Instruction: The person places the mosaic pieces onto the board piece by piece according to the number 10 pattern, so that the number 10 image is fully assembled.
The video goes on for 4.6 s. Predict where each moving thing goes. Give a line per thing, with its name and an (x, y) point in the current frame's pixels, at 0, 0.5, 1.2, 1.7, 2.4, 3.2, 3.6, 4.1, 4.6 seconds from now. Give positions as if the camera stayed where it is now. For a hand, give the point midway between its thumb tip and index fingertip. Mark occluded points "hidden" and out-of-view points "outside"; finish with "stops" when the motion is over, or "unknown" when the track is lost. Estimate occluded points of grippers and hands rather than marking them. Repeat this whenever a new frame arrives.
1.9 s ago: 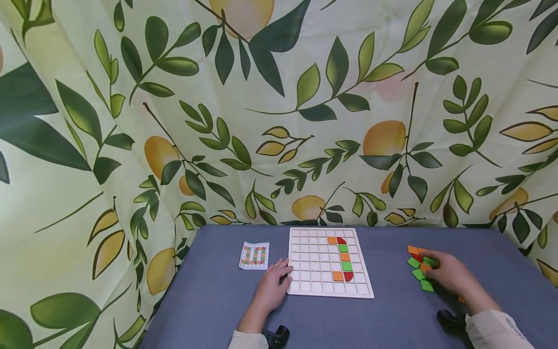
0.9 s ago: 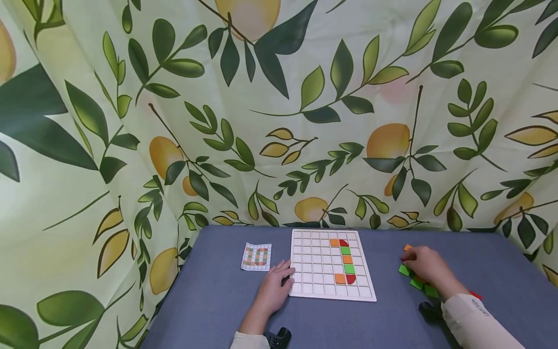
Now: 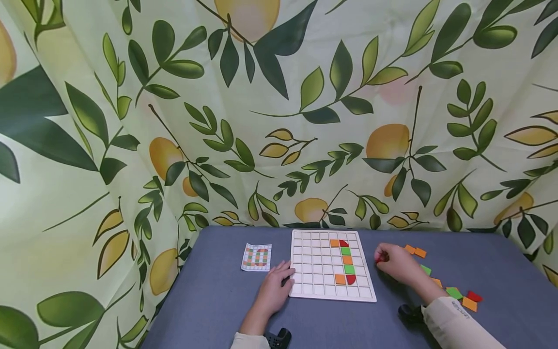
red quarter-circle tile: (380, 258) (342, 266) (328, 276) stops
green square tile: (402, 278) (402, 278) (402, 278) (402, 278) (402, 278) (395, 275) (388, 271) (341, 265) (328, 266)
right hand: (382, 266) (343, 270) (332, 275) (328, 280) (344, 274) (402, 280) (391, 274) (343, 269) (328, 271)

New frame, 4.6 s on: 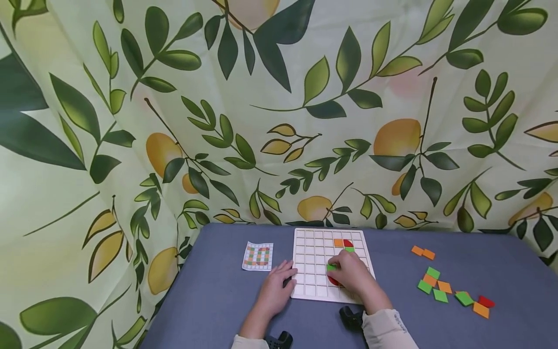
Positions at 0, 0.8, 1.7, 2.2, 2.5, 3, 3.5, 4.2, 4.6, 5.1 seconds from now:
orange square tile: (417, 250) (417, 250) (391, 260) (391, 261) (384, 257) (332, 258) stops
right hand: (331, 273) (379, 260) (395, 262) (397, 265) (388, 260) (333, 261) (330, 261) (370, 259) (423, 270) (435, 276)

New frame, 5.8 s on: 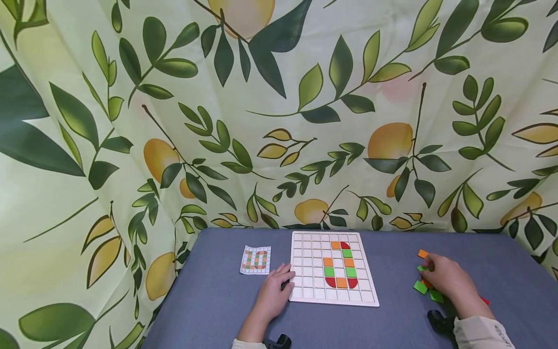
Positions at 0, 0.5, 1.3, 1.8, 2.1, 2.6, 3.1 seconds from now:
green square tile: (421, 269) (420, 269) (419, 267) (418, 267) (416, 266) (370, 252) (326, 251)
right hand: (429, 274) (427, 274) (426, 271) (425, 271) (422, 271) (375, 258) (330, 257)

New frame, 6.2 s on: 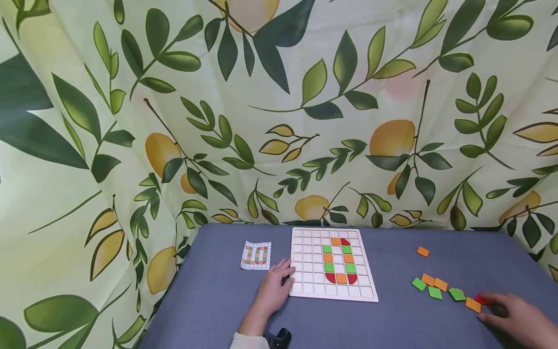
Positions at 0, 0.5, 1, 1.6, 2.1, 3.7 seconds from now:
orange square tile: (473, 305) (472, 304) (464, 304) (461, 304) (459, 302) hidden
green square tile: (457, 294) (457, 294) (452, 291) (448, 290) (442, 288) (442, 288)

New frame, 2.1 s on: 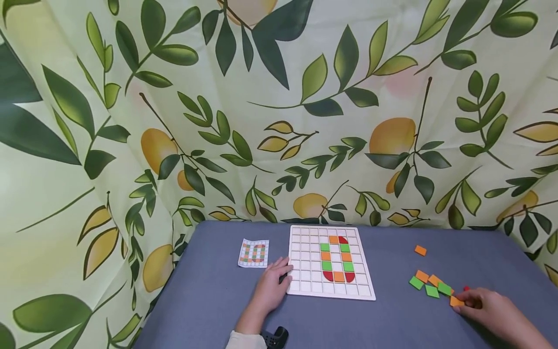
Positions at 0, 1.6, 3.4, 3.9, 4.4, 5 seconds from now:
red quarter-circle tile: (466, 289) hidden hidden (385, 238) (328, 233) (322, 233)
right hand: (459, 311) (424, 277) unknown

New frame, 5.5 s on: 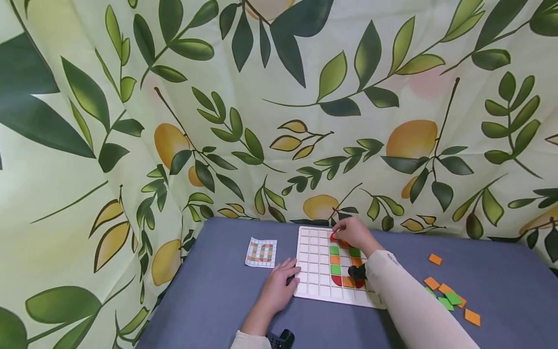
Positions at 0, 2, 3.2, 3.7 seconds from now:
orange square tile: (435, 260) (435, 259) hidden (315, 238)
right hand: (337, 238) (447, 262) unknown

